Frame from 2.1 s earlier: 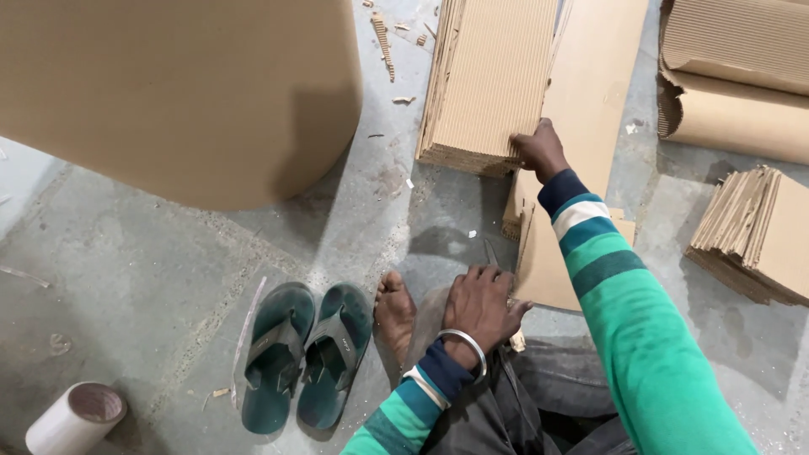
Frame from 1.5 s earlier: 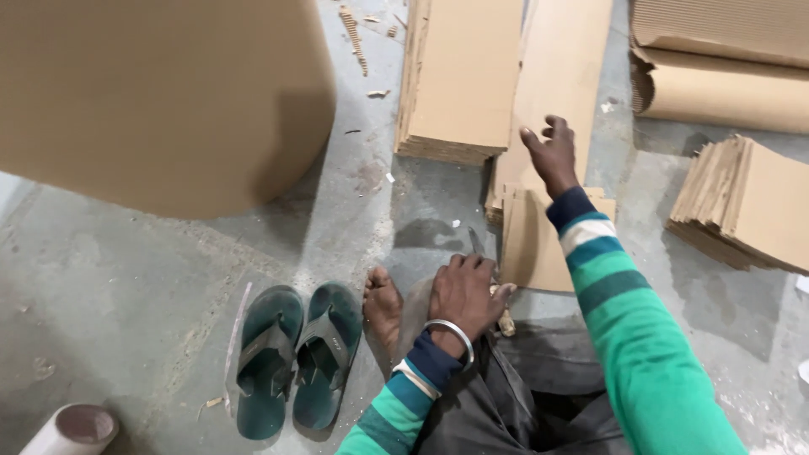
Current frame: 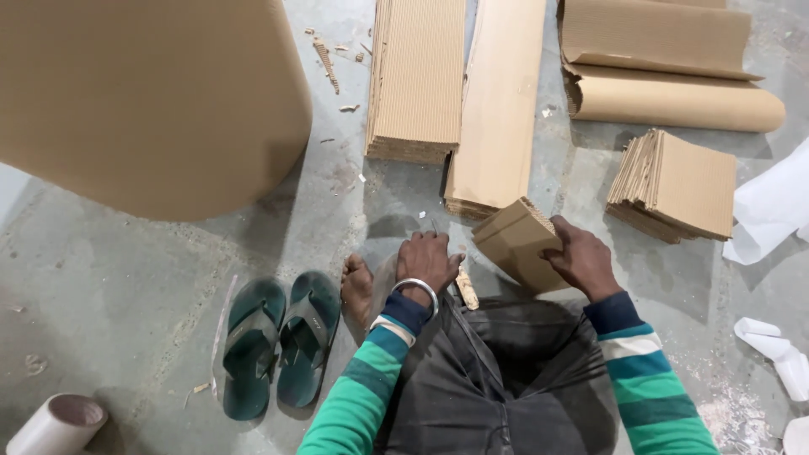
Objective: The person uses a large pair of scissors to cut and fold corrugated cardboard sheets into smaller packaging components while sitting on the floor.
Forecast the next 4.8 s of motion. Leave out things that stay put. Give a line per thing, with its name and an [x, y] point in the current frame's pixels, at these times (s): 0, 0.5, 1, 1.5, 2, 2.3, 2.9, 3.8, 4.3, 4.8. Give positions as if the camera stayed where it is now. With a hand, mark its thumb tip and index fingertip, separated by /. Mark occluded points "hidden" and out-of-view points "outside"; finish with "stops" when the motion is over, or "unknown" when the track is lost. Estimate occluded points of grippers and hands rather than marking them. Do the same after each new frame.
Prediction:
bundle of square cardboard pieces: [521, 245] [530, 156] [476, 106] [474, 101] [511, 143] [526, 203] [464, 230] [445, 263] [421, 256] [486, 259]
left hand: [462, 258]/[444, 248] [463, 259]/[443, 247] [463, 257]/[445, 249] [461, 258]/[444, 248] [467, 256]/[445, 241] [441, 233]/[385, 194] [394, 263]/[378, 248] [391, 292]/[383, 276] [424, 305]/[426, 279] [449, 293]/[398, 254]
right hand: [541, 256]/[551, 224] [535, 166]/[559, 156] [472, 113]/[490, 107] [478, 114]/[497, 112] [531, 167]/[562, 145] [547, 230]/[567, 207] [488, 245]/[494, 224] [466, 256]/[481, 221] [442, 296]/[453, 266] [532, 309]/[530, 290]

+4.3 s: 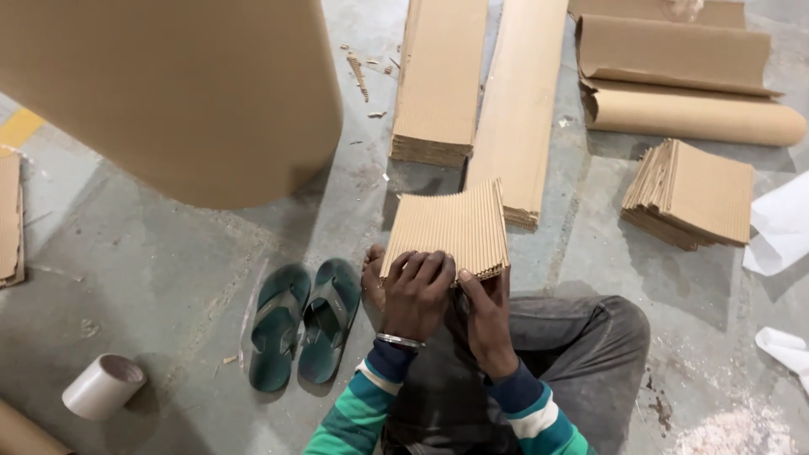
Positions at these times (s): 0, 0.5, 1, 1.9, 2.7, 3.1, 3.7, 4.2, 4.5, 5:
bundle of square cardboard pieces: [447, 234] [508, 244] [538, 257] [717, 179] stops
bundle of long cardboard strips: [522, 88] [522, 88] [522, 88] [522, 88] [540, 97] [552, 79] [543, 89] [530, 96] [526, 95] [522, 99]
left hand: [449, 282]/[451, 257] [472, 275]/[427, 237] [511, 280]/[503, 268] [461, 273]/[450, 255] [470, 267]/[456, 259] [476, 264]/[460, 255] stops
right hand: [466, 276]/[478, 250] [553, 297]/[552, 281] [570, 319]/[572, 298] [687, 260]/[696, 263] [497, 208]/[537, 200] [532, 198]/[535, 187] [536, 197]/[546, 187] [519, 202]/[546, 195] stops

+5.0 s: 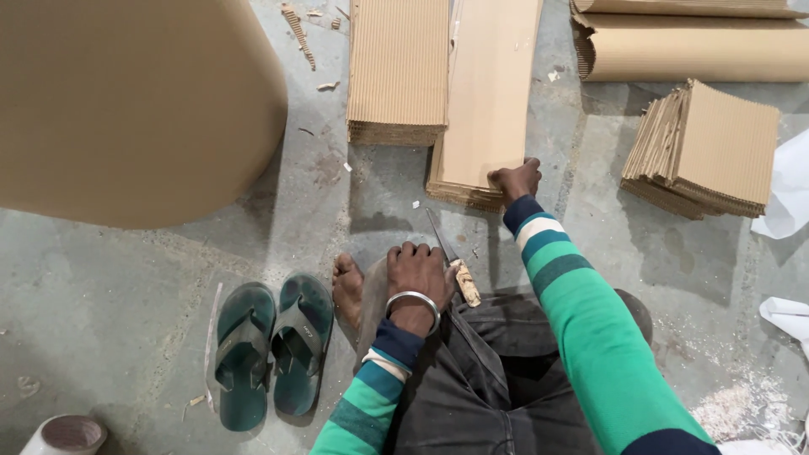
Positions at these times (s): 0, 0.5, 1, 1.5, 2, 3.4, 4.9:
bundle of long cardboard strips: [490, 73] [488, 73] [488, 70] [522, 87] [544, 184] outside outside
left hand: [456, 270]/[436, 259] [456, 268]/[435, 257] [457, 269]/[437, 258] [460, 266]/[438, 257] [533, 290]/[500, 255] [325, 153]/[327, 128] [304, 206]/[297, 185]
right hand: [490, 172]/[523, 161] [484, 173]/[518, 161] [496, 161]/[497, 158] [568, 208]/[558, 201] [609, 336]/[588, 308] [475, 111]/[504, 46] [371, 174]/[374, 149]

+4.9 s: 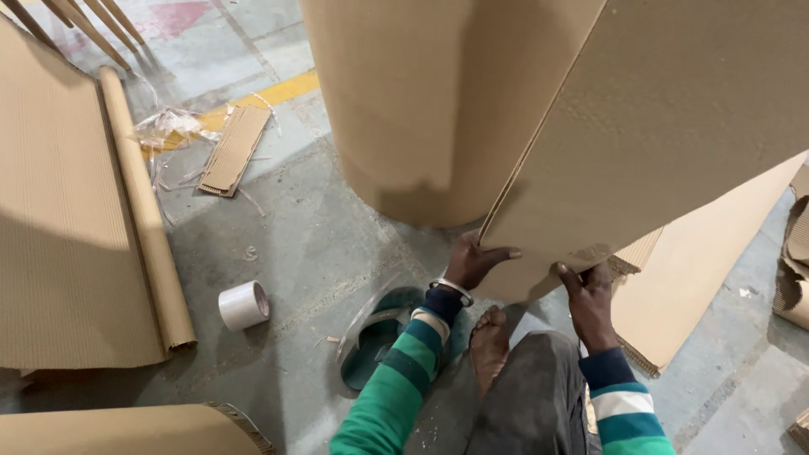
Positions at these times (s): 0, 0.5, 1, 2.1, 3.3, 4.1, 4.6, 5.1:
bundle of long cardboard strips: [651, 114] [648, 112] [648, 114] [617, 139] [538, 147] [603, 133] [643, 112] [643, 116]
single medium-length corrugated cardboard sheet: [640, 248] [640, 248] [640, 248] [640, 248] [674, 227] [698, 236] [627, 309] [625, 290]
left hand: [516, 255]/[514, 243] [515, 252]/[511, 234] [512, 255]/[507, 243] [508, 255]/[504, 248] [499, 266]/[494, 261] [493, 259]/[495, 257] [517, 256]/[512, 247] [515, 252]/[512, 243]
right hand: [558, 266]/[568, 254] [557, 269]/[565, 254] [549, 270]/[562, 252] [548, 272]/[565, 255] [635, 252]/[659, 260] [686, 386]/[699, 355] [611, 425]/[618, 403] [577, 338]/[616, 322]

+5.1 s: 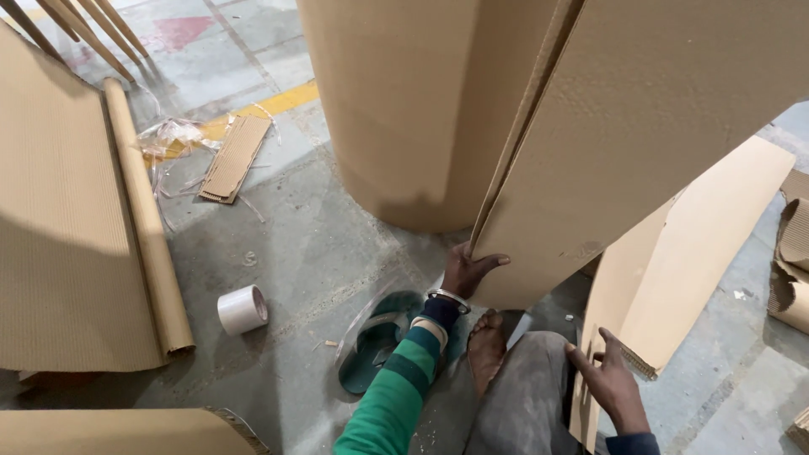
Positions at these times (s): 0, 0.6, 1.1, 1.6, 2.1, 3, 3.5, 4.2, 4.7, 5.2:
bundle of long cardboard strips: [626, 126] [616, 127] [605, 128] [546, 122] [567, 122] [571, 126] [596, 160] [612, 159] [632, 148] [618, 152]
single medium-length corrugated cardboard sheet: [613, 297] [722, 304] [714, 218] [649, 148] [670, 158] [661, 159] [635, 178] [612, 176] [631, 166] [616, 169]
left hand: [505, 260]/[503, 252] [504, 257]/[501, 250] [504, 255]/[501, 247] [492, 253]/[495, 249] [496, 252]/[494, 251] [495, 245]/[496, 243] [486, 247]/[490, 252] [503, 255]/[498, 251] [499, 260]/[498, 256] [505, 265]/[502, 252]
right hand: [570, 348]/[609, 331] [734, 369]/[763, 366] [634, 309]/[650, 300] [563, 285]/[570, 273] [552, 289]/[560, 281] [569, 278]/[584, 289] [562, 279]/[578, 282] [557, 282]/[581, 269] [560, 273]/[584, 245] [565, 278]/[571, 261]

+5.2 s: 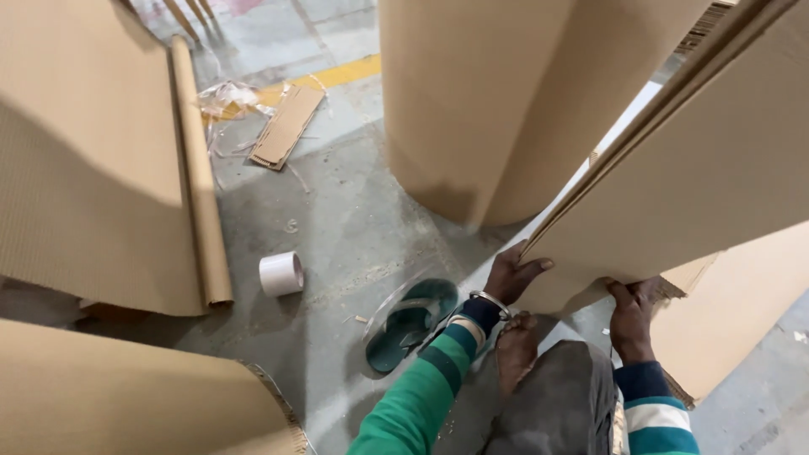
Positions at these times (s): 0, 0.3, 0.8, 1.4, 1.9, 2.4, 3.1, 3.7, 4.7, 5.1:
bundle of long cardboard strips: [695, 158] [694, 159] [723, 158] [736, 273] [704, 350] [590, 336] [530, 311] [498, 305] [507, 296] [506, 301]
single medium-length corrugated cardboard sheet: [695, 177] [695, 178] [721, 178] [674, 276] [615, 306] [509, 286] [480, 274] [457, 275] [463, 269] [464, 272]
knife with pale handle: [614, 416] [614, 416] [614, 416] [614, 416] [614, 416] [614, 416] [614, 416] [614, 416] [630, 453] outside
left hand: [549, 264]/[547, 250] [547, 264]/[547, 251] [549, 266]/[548, 254] [577, 263]/[567, 246] [567, 278]/[557, 265] [590, 335]/[606, 305] [604, 365]/[603, 356] [607, 363]/[606, 354] [615, 366]/[615, 343] [616, 382]/[615, 354]
right hand: [610, 285]/[619, 269] [608, 283]/[629, 262] [603, 289]/[625, 267] [764, 336]/outside outside [667, 388]/[674, 369] [647, 393]/[659, 381] [651, 397]/[667, 390] outside outside

